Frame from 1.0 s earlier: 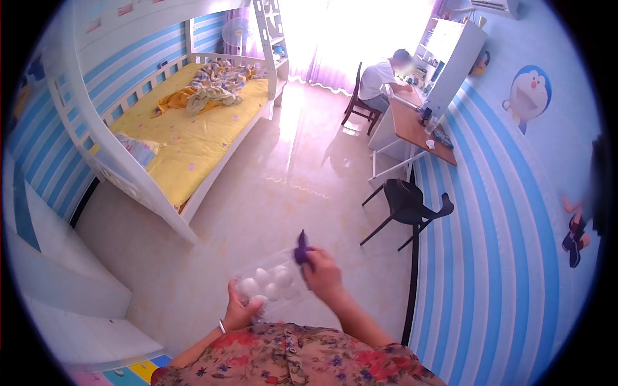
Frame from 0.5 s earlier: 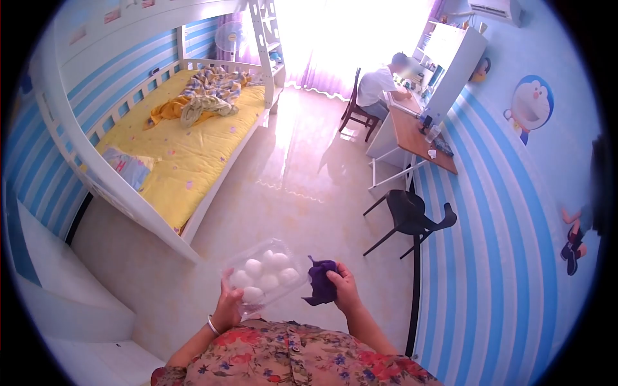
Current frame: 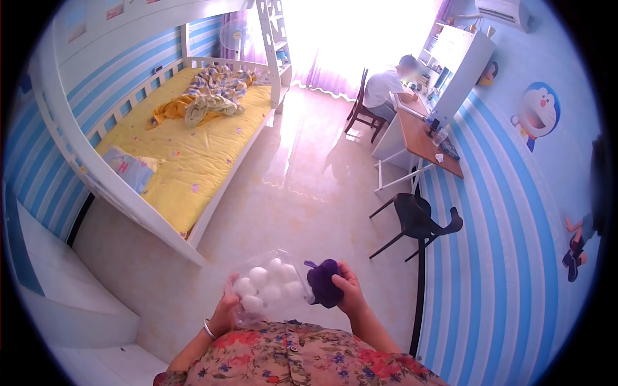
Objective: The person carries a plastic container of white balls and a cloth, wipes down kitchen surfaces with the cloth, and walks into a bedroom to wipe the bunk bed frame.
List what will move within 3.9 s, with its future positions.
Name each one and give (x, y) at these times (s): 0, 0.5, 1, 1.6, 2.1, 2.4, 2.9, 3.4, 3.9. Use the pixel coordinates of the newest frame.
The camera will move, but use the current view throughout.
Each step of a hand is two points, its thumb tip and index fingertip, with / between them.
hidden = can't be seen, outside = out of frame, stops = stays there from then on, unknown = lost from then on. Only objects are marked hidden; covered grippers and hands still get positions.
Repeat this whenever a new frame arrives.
clear plastic container of white balls: (267, 286) (206, 258) (188, 203) (178, 185) (166, 218) (140, 245) (119, 260) (124, 246) (125, 237)
dark purple cloth: (324, 283) (268, 297) (207, 237) (199, 170) (155, 193) (152, 190) (90, 171) (63, 101) (123, 197)
left hand: (240, 296)/(240, 276) (180, 277)/(189, 258) (181, 222)/(190, 215) (186, 195)/(161, 200) (174, 221)/(154, 228) (142, 261)/(129, 267) (142, 269)/(112, 277) (127, 256)/(127, 272) (132, 239)/(125, 257)
right hand: (332, 276)/(327, 266) (266, 299)/(265, 291) (219, 251)/(205, 235) (211, 178)/(201, 171) (164, 193)/(152, 190) (149, 176)/(142, 184) (96, 171)/(87, 170) (65, 109)/(59, 109) (127, 194)/(126, 197)

